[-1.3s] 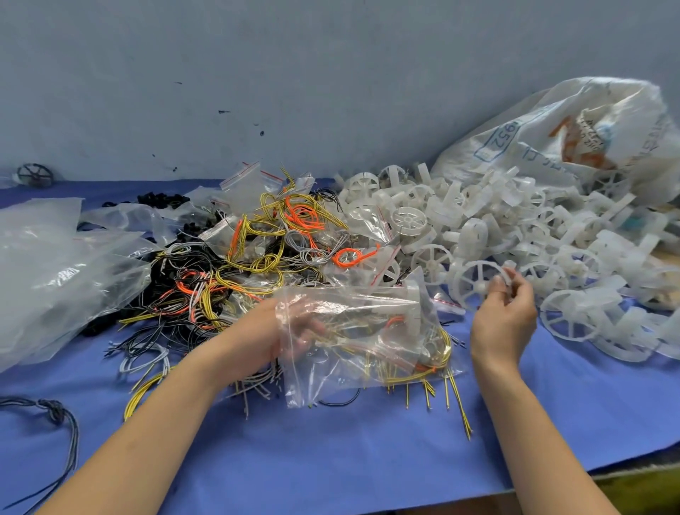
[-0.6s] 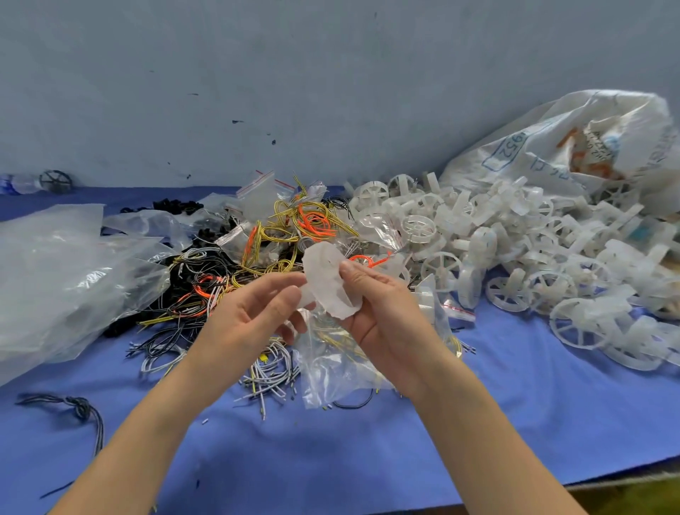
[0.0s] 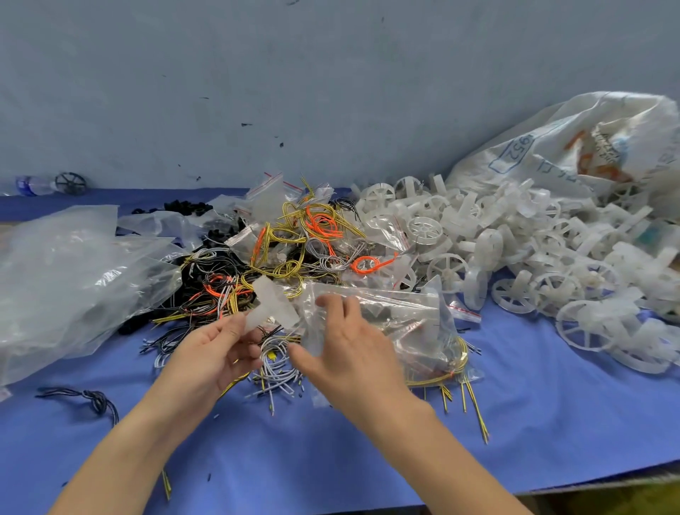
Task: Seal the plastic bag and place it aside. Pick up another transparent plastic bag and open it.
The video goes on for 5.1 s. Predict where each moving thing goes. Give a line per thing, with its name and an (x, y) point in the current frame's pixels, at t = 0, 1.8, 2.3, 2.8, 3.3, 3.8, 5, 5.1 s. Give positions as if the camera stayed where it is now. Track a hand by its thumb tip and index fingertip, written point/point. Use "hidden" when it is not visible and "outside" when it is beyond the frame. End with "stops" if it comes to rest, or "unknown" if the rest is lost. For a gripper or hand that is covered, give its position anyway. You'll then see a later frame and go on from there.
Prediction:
clear zip bag of parts: (388, 334) (436, 343) (433, 346) (378, 345) (392, 306) (396, 264) (353, 237) (353, 238)
white plastic wheel: (272, 304) hidden (427, 348) hidden hidden hidden hidden hidden
right hand: (290, 341)/(314, 304) (329, 299)/(329, 303) (325, 302)/(324, 307) (346, 272)/(348, 282) (397, 219)/(389, 224) (461, 180)/(446, 186) (356, 186)/(345, 192) (353, 188)/(342, 192)

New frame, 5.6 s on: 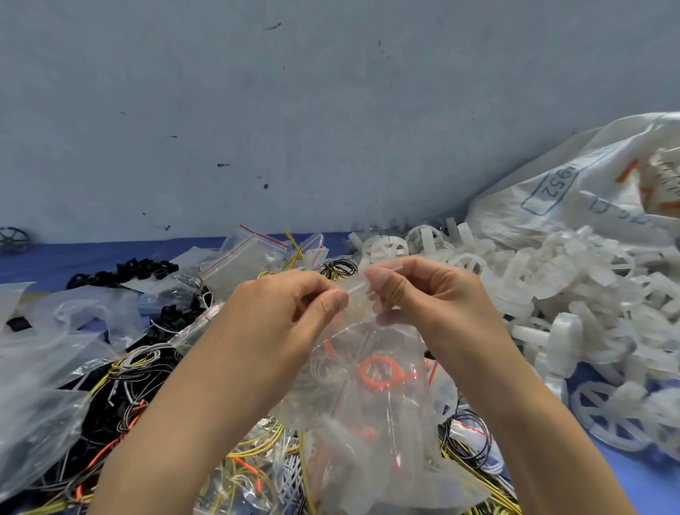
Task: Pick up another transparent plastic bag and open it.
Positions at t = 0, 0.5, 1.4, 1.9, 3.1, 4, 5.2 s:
clear zip bag of parts: (377, 404) (380, 400) (387, 421) (374, 424) (362, 329) outside hidden
left hand: (348, 294)/(346, 312) (330, 293)/(326, 319) (346, 279)/(343, 289) (350, 271)/(350, 286) (222, 204)/(225, 221) outside (531, 280)/(533, 281)
right hand: (370, 274)/(362, 283) (380, 279)/(374, 294) (336, 280)/(346, 283) (347, 275)/(354, 304) (444, 232)/(433, 240) outside (561, 266)/(545, 273)

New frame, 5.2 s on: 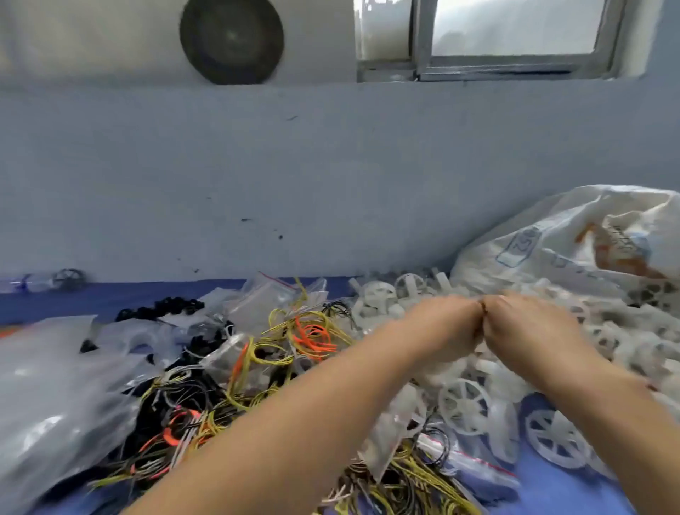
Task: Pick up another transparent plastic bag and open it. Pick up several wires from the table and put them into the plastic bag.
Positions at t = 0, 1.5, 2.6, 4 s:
clear zip bag with red strip: hidden (70, 388) (155, 323) (433, 436)
left hand: (471, 323)/(476, 324) (106, 344)/(106, 342) (189, 253)/(205, 245) (355, 393)/(360, 401)
right hand: (490, 313)/(481, 318) (217, 356)/(217, 363) (207, 298)/(232, 247) (574, 402)/(562, 385)

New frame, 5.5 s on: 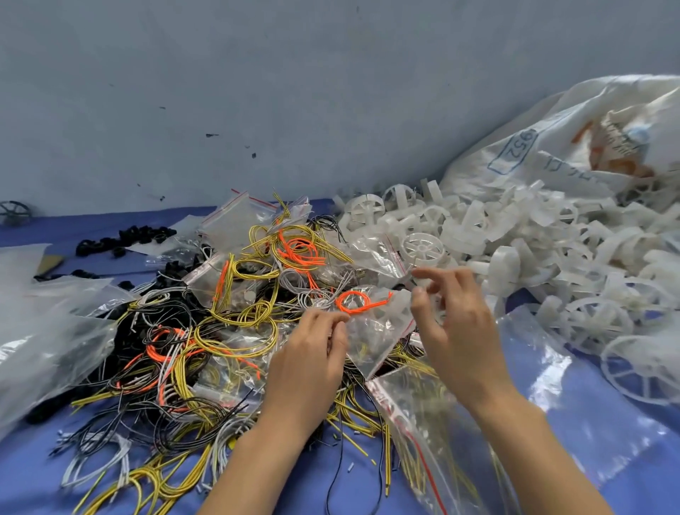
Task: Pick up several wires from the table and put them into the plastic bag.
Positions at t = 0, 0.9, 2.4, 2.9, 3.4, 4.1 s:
clear zip bag with red strip: (521, 419) (519, 425) (489, 430) (538, 456) (596, 491) (557, 484)
orange wire coil: (357, 303) (323, 314) (293, 306) (321, 314) (375, 396) hidden
left hand: (343, 325)/(350, 319) (303, 300)/(324, 305) (283, 300)/(289, 285) (318, 300)/(329, 293) (365, 365)/(377, 356) (401, 404)/(416, 403)
right hand: (422, 284)/(413, 273) (393, 332)/(432, 373) (380, 323)/(375, 314) (379, 395)/(397, 404) (448, 389)/(454, 376) (396, 409)/(390, 402)

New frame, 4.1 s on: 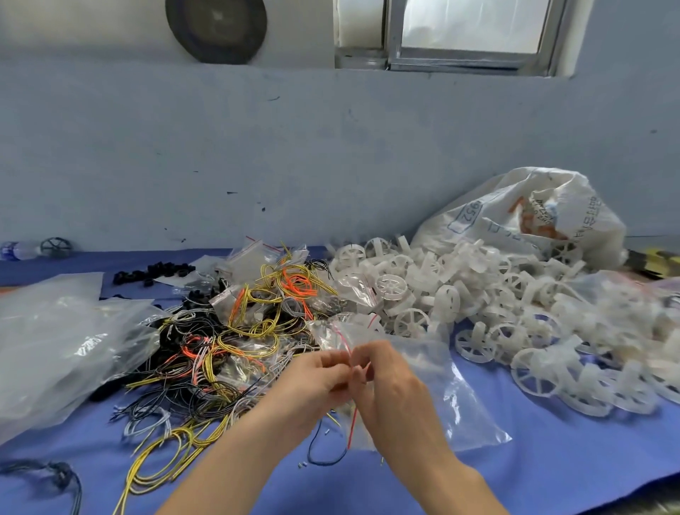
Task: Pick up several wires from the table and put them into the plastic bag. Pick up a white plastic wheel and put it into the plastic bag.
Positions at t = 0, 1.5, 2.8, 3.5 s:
clear zip bag with red strip: (425, 393) (376, 438) stops
yellow wire coil: (253, 324) (253, 324) (264, 339) (299, 299)
left hand: (358, 375)/(367, 374) (358, 433)/(384, 428) (262, 324)/(259, 324) (292, 299)/(301, 287)
right hand: (352, 369)/(348, 364) (384, 372)/(380, 366) (343, 383)/(336, 370) (307, 300)/(305, 282)

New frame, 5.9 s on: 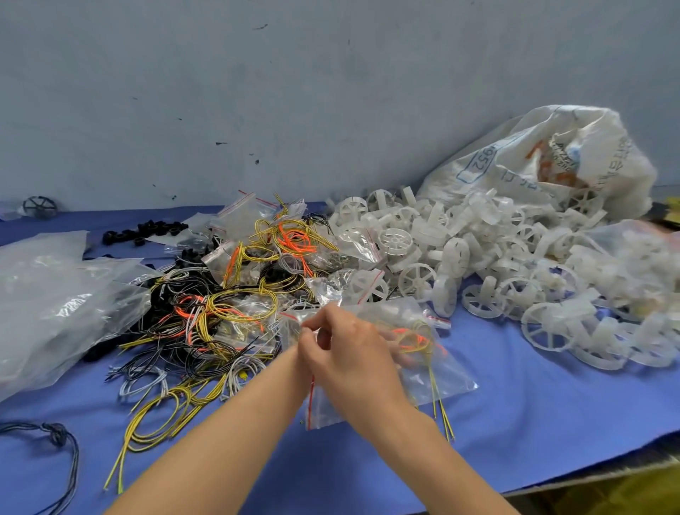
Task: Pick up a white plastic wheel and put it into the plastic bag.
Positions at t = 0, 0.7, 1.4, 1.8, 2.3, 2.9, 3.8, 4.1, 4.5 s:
grey-white wire coil: (249, 386) (249, 386) (249, 386) (249, 386) (252, 385) (252, 372) hidden hidden (423, 362)
right hand: (303, 328)/(304, 327) (324, 325)/(328, 333) (328, 334)/(329, 340) (329, 334)/(329, 341) (328, 334)/(329, 342) (329, 333)/(329, 339) (292, 321)/(298, 319) (282, 322)/(286, 322) (294, 328)/(298, 324)

